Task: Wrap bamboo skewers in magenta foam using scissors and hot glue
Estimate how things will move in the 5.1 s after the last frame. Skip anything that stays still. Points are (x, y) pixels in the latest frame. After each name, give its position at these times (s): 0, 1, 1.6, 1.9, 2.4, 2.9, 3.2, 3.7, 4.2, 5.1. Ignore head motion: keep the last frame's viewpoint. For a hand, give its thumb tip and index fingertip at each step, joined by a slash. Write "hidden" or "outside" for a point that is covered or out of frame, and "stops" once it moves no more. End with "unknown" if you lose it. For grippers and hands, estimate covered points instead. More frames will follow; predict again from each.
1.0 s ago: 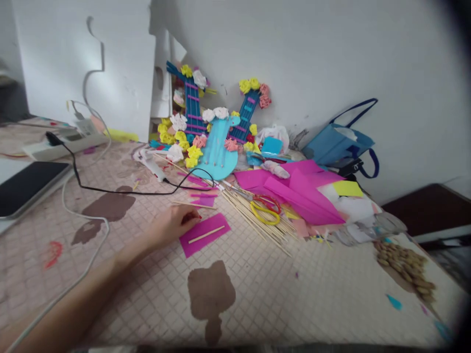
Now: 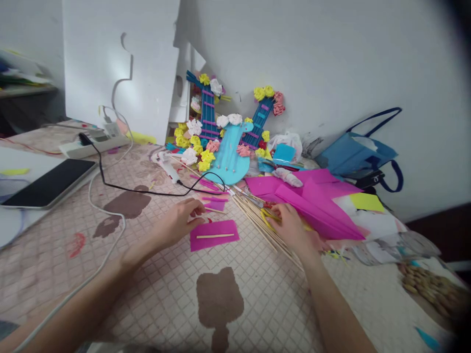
magenta foam rectangle: (214, 234) (216, 235) (216, 235) (216, 236) (219, 235) (222, 243) (222, 243) (220, 243) (219, 242) (222, 246)
short bamboo skewer piece: (216, 236) (215, 238) (215, 239) (216, 241) (221, 235) (222, 245) (222, 245) (221, 247) (222, 244) (224, 250)
yellow and red handled scissors: (270, 208) (269, 209) (261, 216) (257, 216) (267, 215) (258, 216) (256, 217) (253, 217) (257, 215) (254, 217)
left hand: (202, 220)/(203, 218) (207, 239)/(203, 240) (218, 233)/(216, 220) (217, 237)/(213, 229) (220, 237)/(213, 238) (232, 246)/(231, 242) (232, 245)/(231, 241) (233, 240)/(226, 240) (232, 243)/(227, 240) (236, 251)/(235, 244)
right hand: (268, 217)/(269, 215) (276, 216)/(278, 210) (266, 224)/(264, 220) (263, 227)/(262, 222) (252, 230)/(257, 223) (238, 232)/(248, 228) stops

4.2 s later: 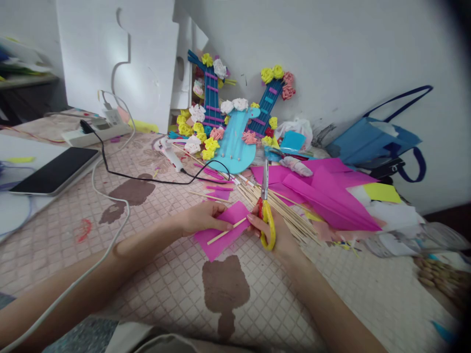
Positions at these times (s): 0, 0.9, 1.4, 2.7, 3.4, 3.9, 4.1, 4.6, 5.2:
magenta foam rectangle: (224, 229) (227, 234) (227, 230) (220, 219) (220, 223) (219, 231) stops
yellow and red handled scissors: (265, 202) (261, 204) (266, 201) hidden (281, 243) (280, 249) (280, 250) (278, 248) (277, 247)
left hand: (237, 231)/(232, 228) (241, 238)/(240, 232) (240, 235)/(239, 228) (234, 221)/(230, 219) (231, 227)/(228, 225) (229, 236)/(231, 233) stops

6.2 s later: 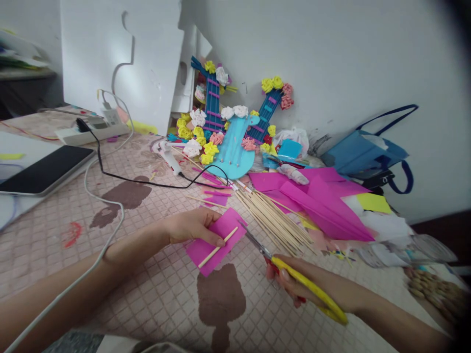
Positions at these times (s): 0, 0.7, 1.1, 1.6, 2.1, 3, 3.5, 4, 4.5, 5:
magenta foam rectangle: (216, 241) (216, 245) (216, 247) (216, 247) (215, 248) (214, 246) (206, 235) (185, 227) (165, 233) (164, 229)
short bamboo skewer piece: (219, 247) (217, 251) (217, 252) (217, 252) (217, 253) (216, 251) (207, 238) (189, 230) (172, 236) (172, 233)
yellow and red handled scissors: (274, 261) (269, 257) (268, 256) (267, 256) (266, 255) (272, 239) (284, 209) stops
white hot glue gun: (169, 158) (169, 158) (169, 158) (169, 158) (169, 158) (169, 158) (169, 158) (169, 158) (169, 158) (172, 134)
narrow magenta foam strip: hidden hidden hidden hidden hidden (230, 253) (230, 253) (238, 226) (197, 184) hidden
left hand: (227, 249)/(229, 245) (229, 255)/(229, 248) (227, 261)/(231, 252) (228, 257)/(231, 251) (228, 257)/(230, 251) (227, 254)/(231, 249) (215, 239)/(208, 237) (198, 227)/(195, 223) (179, 229)/(186, 210) (176, 227)/(183, 205)
right hand: (273, 274)/(271, 285) (264, 270)/(264, 281) (265, 269)/(263, 280) (261, 270)/(262, 278) (261, 267)/(264, 277) (267, 246)/(273, 251) (287, 215)/(288, 211) (246, 221)/(245, 225) (200, 184)/(196, 184) (167, 147)/(171, 149)

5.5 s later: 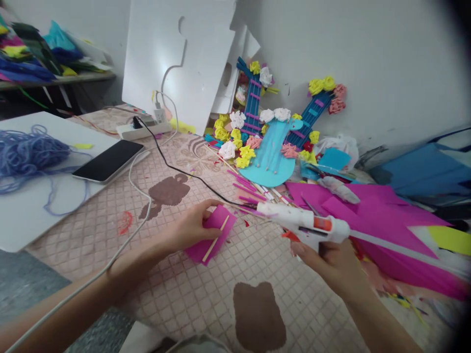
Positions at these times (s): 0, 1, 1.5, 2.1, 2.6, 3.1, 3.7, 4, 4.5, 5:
magenta foam rectangle: (210, 235) (206, 229) stops
white hot glue gun: (305, 223) (275, 239) (256, 250) (264, 241) (267, 239) (253, 246) (245, 250) (246, 239) (248, 218) (249, 211)
left hand: (219, 232)/(224, 209) (208, 233)/(221, 223) (208, 238)/(222, 225) (202, 229)/(211, 225) (193, 212)/(192, 230) (211, 235)/(222, 228) (210, 235)/(219, 228) (209, 236)/(218, 226) (207, 236)/(218, 221) (207, 236)/(217, 219)
right hand: (288, 240)/(288, 236) (270, 257)/(264, 246) (257, 266)/(256, 264) (262, 257)/(255, 246) (264, 254)/(254, 239) (254, 263)/(253, 264) (249, 264)/(254, 266) (249, 253)/(249, 255) (248, 232)/(242, 223) (248, 224)/(246, 220)

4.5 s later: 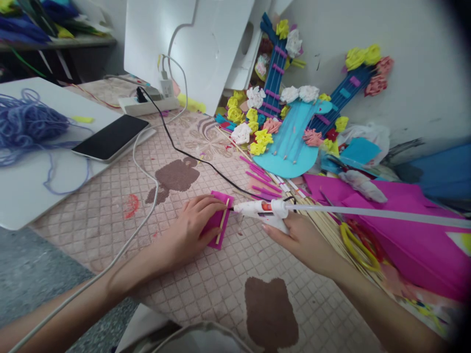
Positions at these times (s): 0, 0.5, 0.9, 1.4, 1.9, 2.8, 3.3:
white hot glue gun: (265, 211) (266, 203) (263, 224) (262, 243) (297, 209) (231, 134) (230, 137)
right hand: (265, 226)/(257, 216) (265, 217)/(260, 212) (264, 240)/(260, 237) (264, 261)/(270, 270) (289, 234)/(289, 238) (217, 143)/(220, 143) (239, 156)/(240, 147)

